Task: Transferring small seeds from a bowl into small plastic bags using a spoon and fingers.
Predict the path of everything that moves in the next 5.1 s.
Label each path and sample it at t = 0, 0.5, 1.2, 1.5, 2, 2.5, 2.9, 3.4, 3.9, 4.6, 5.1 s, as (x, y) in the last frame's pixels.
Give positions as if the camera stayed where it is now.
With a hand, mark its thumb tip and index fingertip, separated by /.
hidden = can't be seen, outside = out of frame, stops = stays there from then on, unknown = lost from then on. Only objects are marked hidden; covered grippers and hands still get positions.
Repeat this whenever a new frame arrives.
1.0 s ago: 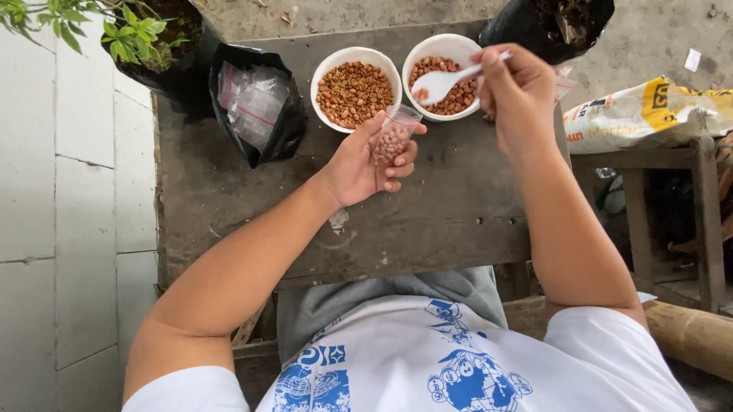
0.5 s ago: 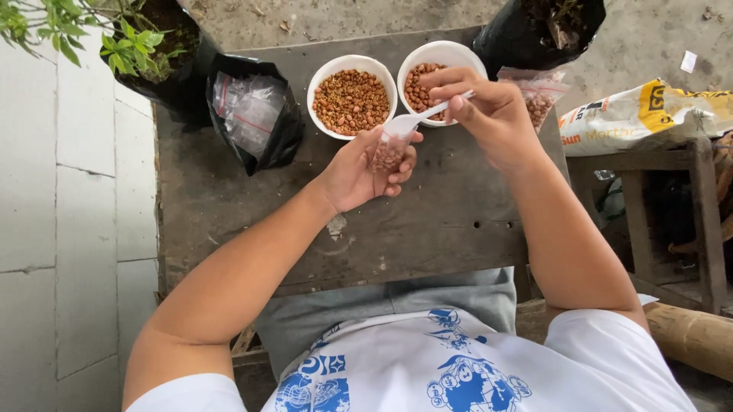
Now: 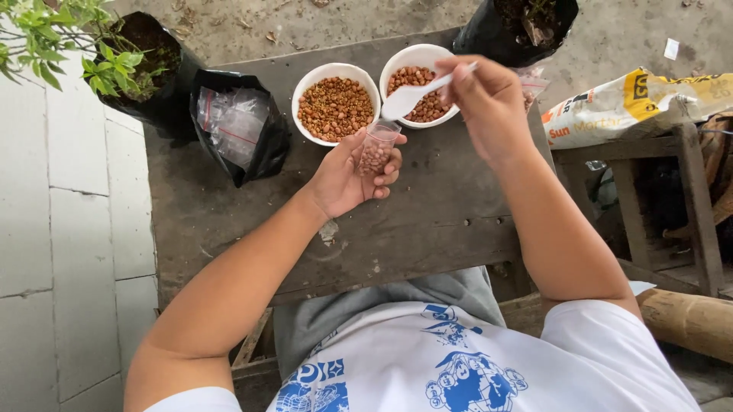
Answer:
white plastic spoon: (424, 90) (432, 85) (433, 85) (433, 83) (437, 84) (442, 74) (417, 102) (407, 117) (432, 80) stops
small clear zip bag of seeds: (377, 149) (377, 147) (378, 148) (377, 149) (377, 148) (378, 148) (377, 148) (376, 152) (373, 149) (373, 155) (370, 162)
left hand: (366, 130)/(403, 143) (368, 128)/(404, 143) (370, 130)/(405, 144) (367, 128)/(405, 145) (369, 129)/(404, 144) (369, 129)/(404, 142) (370, 128)/(405, 143) (370, 129)/(408, 144) (362, 122)/(404, 146) (347, 118)/(402, 156) (335, 115)/(413, 138)
right hand: (457, 73)/(439, 67) (440, 72)/(431, 76) (453, 75)/(442, 78) (448, 66)/(439, 76) (449, 64)/(443, 76) (468, 50)/(456, 61) (438, 77)/(427, 87) (428, 101)/(412, 96) (433, 81)/(421, 76) (663, 64)/(657, 8) (384, 165)/(386, 162)

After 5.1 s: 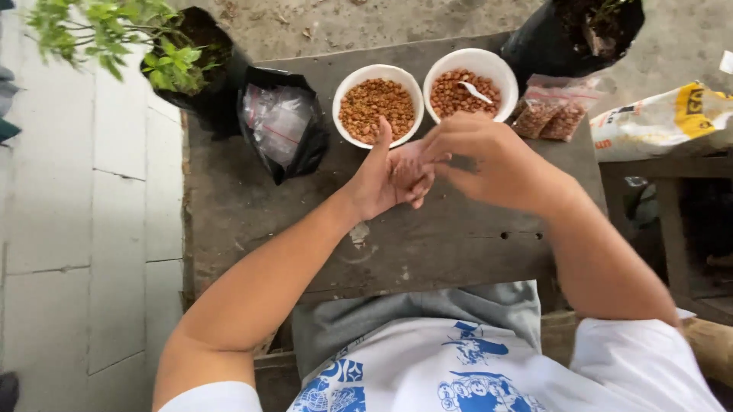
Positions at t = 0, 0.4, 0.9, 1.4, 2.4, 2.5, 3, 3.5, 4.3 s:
small clear zip bag of seeds: (409, 168) (419, 177) (417, 168) (424, 168) (432, 163) (433, 175) (451, 177) (469, 173) (574, 129)
left hand: (377, 118)/(453, 145) (405, 149)/(431, 164) (412, 147)/(423, 160) (423, 151)/(428, 156) (430, 156)/(429, 150) (426, 168)/(433, 159) (426, 184)/(417, 184) (430, 158)/(428, 164) (440, 179)/(441, 167)
right hand: (425, 172)/(428, 169) (421, 169)/(429, 166) (422, 160)/(426, 160) (429, 156)/(433, 145) (437, 157)/(437, 154) (441, 168)/(441, 153) (488, 165)/(467, 169) (463, 156)/(468, 161) (571, 109)/(580, 120)

